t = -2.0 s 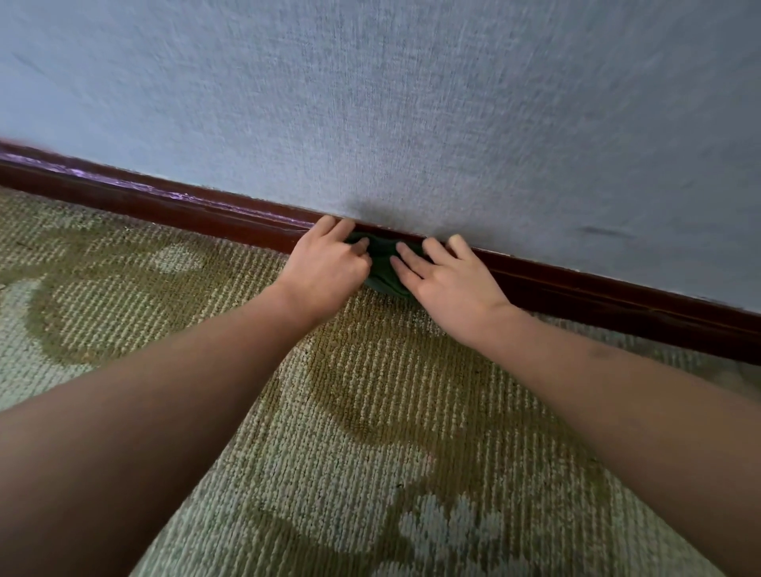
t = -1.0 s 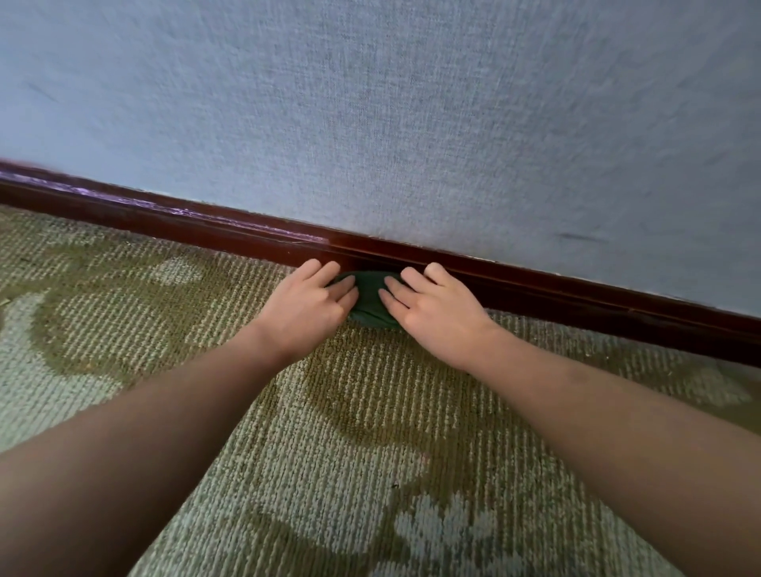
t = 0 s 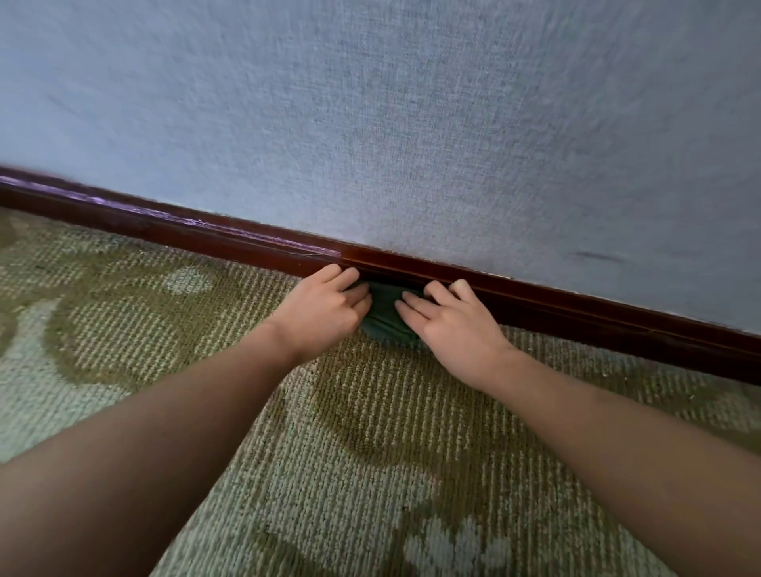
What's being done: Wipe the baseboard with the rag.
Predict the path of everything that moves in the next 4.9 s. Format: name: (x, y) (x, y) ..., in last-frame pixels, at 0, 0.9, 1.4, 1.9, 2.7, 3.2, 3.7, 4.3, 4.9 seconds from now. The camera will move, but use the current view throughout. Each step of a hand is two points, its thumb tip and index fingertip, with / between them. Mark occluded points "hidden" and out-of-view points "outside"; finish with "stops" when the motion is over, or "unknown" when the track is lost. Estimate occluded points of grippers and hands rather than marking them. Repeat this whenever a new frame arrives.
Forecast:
dark green rag: (385, 313) (342, 274) (358, 277) (332, 274) (343, 287) (296, 283) (319, 268) (321, 266) (288, 265)
left hand: (333, 326)/(352, 304) (286, 293)/(313, 264) (314, 296)/(331, 277) (288, 294)/(304, 273) (300, 309)/(320, 279) (258, 295)/(284, 265) (276, 282)/(291, 257) (282, 268)/(292, 259) (244, 286)/(263, 261)
right hand: (420, 316)/(391, 283) (386, 285)/(350, 253) (400, 286)/(368, 254) (370, 283)/(338, 252) (384, 300)/(358, 273) (334, 287)/(304, 259) (364, 268)/(345, 250) (367, 279)/(350, 259) (333, 271)/(291, 238)

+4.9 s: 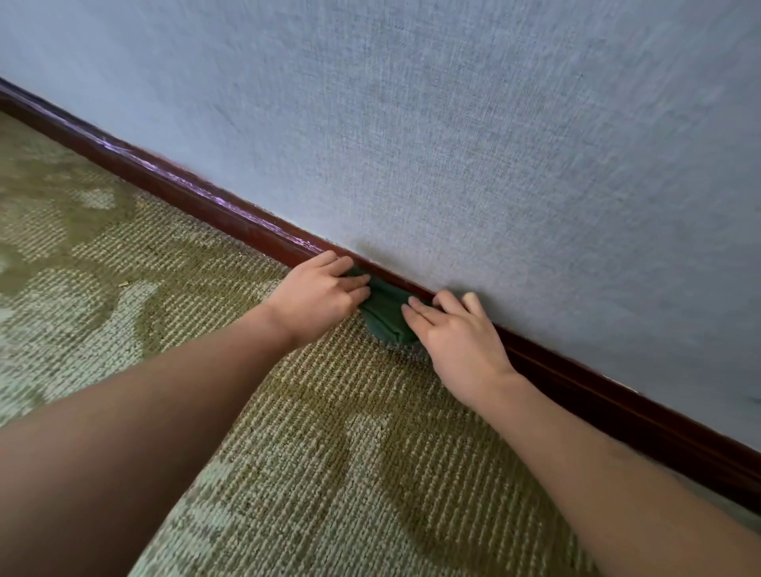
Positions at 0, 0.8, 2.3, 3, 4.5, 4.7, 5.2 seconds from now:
dark green rag: (385, 309) (405, 323) (398, 312) (375, 328) (359, 288) (346, 282) (361, 276)
left hand: (334, 319)/(360, 298) (350, 327)/(375, 305) (351, 311)/(372, 294) (343, 309)/(355, 293) (333, 296)/(340, 299) (323, 274)/(335, 278) (334, 279)/(345, 283)
right hand: (431, 329)/(397, 284) (444, 345)/(430, 322) (442, 333)/(417, 284) (472, 360)/(443, 329) (391, 320)/(385, 300) (374, 301)/(374, 285) (394, 307)/(386, 270)

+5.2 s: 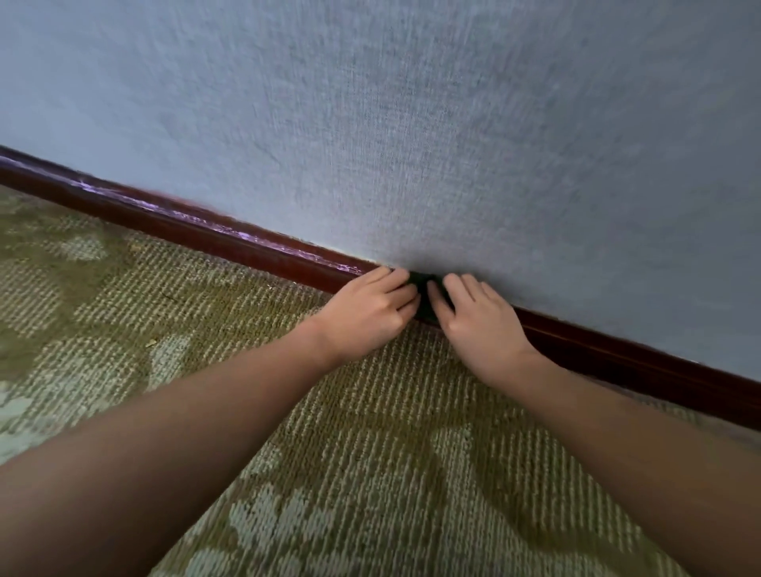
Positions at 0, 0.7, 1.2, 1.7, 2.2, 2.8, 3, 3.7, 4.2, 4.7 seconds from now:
dark green rag: (424, 296) (418, 298) (397, 296) (418, 300) (394, 305) (405, 300) (379, 292) (391, 294) (415, 298) (388, 294)
left hand: (407, 307)/(409, 305) (388, 316)/(398, 308) (360, 315)/(379, 300) (388, 313)/(399, 306) (361, 318)/(373, 310) (373, 318)/(386, 307) (340, 312)/(359, 296) (352, 321)/(369, 303) (382, 326)/(393, 310) (350, 322)/(365, 304)
right hand: (459, 321)/(447, 285) (455, 331)/(439, 293) (445, 324)/(409, 275) (465, 324)/(431, 279) (435, 337)/(402, 286) (442, 323)/(416, 277) (419, 314)/(390, 269) (436, 318)/(401, 269) (461, 334)/(435, 282) (423, 315)/(397, 269)

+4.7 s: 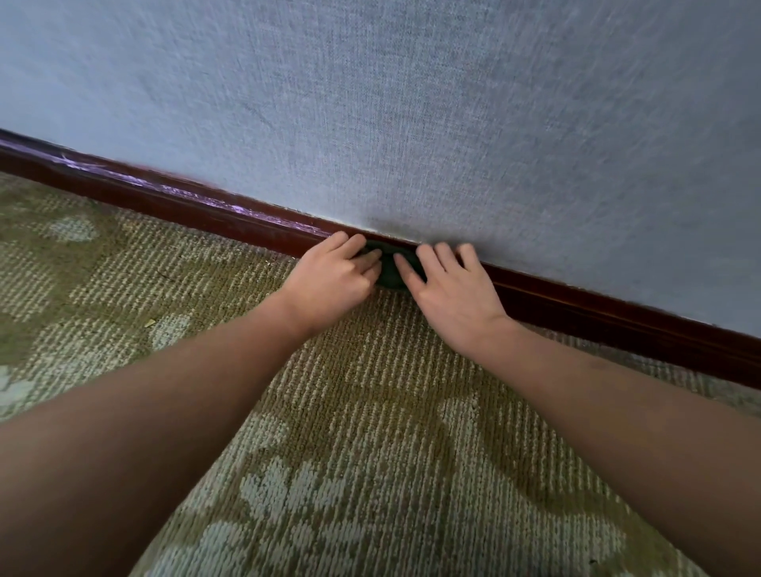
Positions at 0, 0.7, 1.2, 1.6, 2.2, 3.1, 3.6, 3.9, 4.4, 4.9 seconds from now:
dark green rag: (390, 265) (396, 261) (372, 260) (366, 260) (352, 257) (373, 261) (353, 267) (378, 266) (362, 262) (342, 250)
left hand: (352, 296)/(367, 276) (366, 286)/(365, 281) (336, 270)/(345, 265) (330, 284)/(340, 272) (311, 274)/(324, 263) (332, 274)/(339, 269) (309, 278)/(318, 270) (337, 277)/(341, 269) (318, 279)/(327, 267) (296, 256)/(311, 232)
right hand: (427, 286)/(399, 239) (435, 283)/(406, 235) (408, 278)/(379, 232) (401, 275)/(377, 231) (382, 268)/(356, 225) (407, 274)/(377, 229) (394, 292)/(364, 237) (422, 295)/(390, 237) (406, 283)/(374, 234) (389, 272)/(355, 217)

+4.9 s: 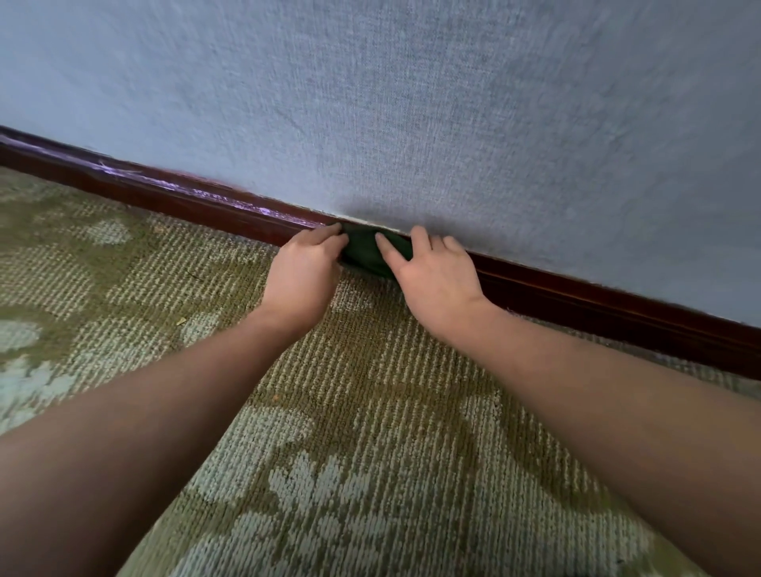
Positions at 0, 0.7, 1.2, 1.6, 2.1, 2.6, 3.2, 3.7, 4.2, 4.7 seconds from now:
dark green rag: (365, 250) (343, 251) (339, 249) (352, 252) (335, 251) (329, 252) (363, 270) (407, 273) (357, 258) (325, 250)
left hand: (322, 255)/(335, 232) (333, 286)/(321, 248) (314, 258)/(322, 242) (322, 253)/(334, 242) (298, 250)/(310, 249) (301, 240)/(311, 241) (331, 262)/(334, 265) (373, 269)/(376, 268) (318, 255)/(326, 251) (295, 235)/(300, 241)
right hand: (412, 271)/(379, 217) (368, 264)/(345, 216) (359, 266)/(337, 218) (369, 265)/(353, 218) (353, 272)/(335, 221) (347, 271)/(331, 220) (376, 283)/(370, 238) (418, 286)/(414, 241) (370, 265)/(362, 226) (344, 254)/(326, 216)

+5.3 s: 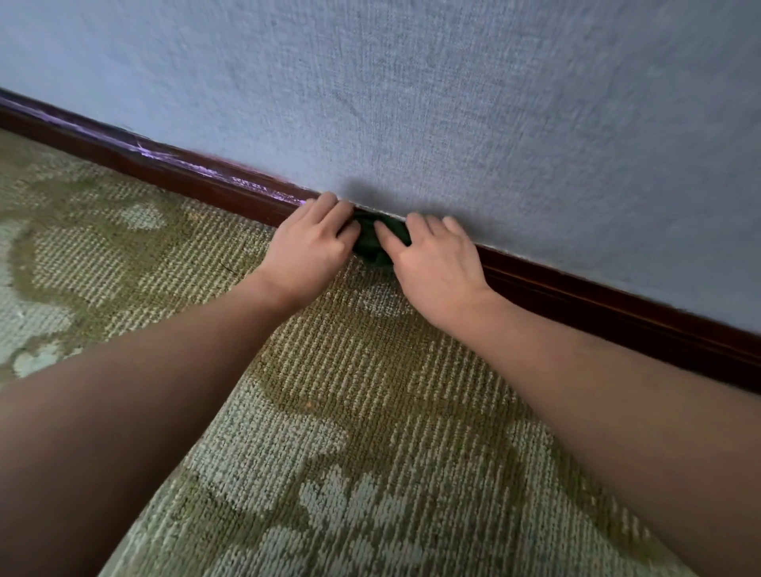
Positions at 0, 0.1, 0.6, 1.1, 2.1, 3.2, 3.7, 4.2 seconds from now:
dark green rag: (372, 237) (372, 237) (341, 236) (372, 249) (335, 227) (345, 229) (353, 233) (349, 241)
left hand: (341, 232)/(342, 234) (341, 230)/(341, 233) (310, 225)/(318, 226) (340, 236)/(346, 231) (300, 217)/(303, 222) (307, 209)/(314, 210) (319, 215)/(323, 219) (314, 223)/(316, 231)
right hand: (398, 244)/(377, 202) (395, 238)/(376, 200) (365, 239)/(347, 201) (402, 256)/(375, 212) (367, 239)/(340, 192) (364, 229)/(347, 188) (365, 238)/(349, 194) (358, 235)/(340, 201)

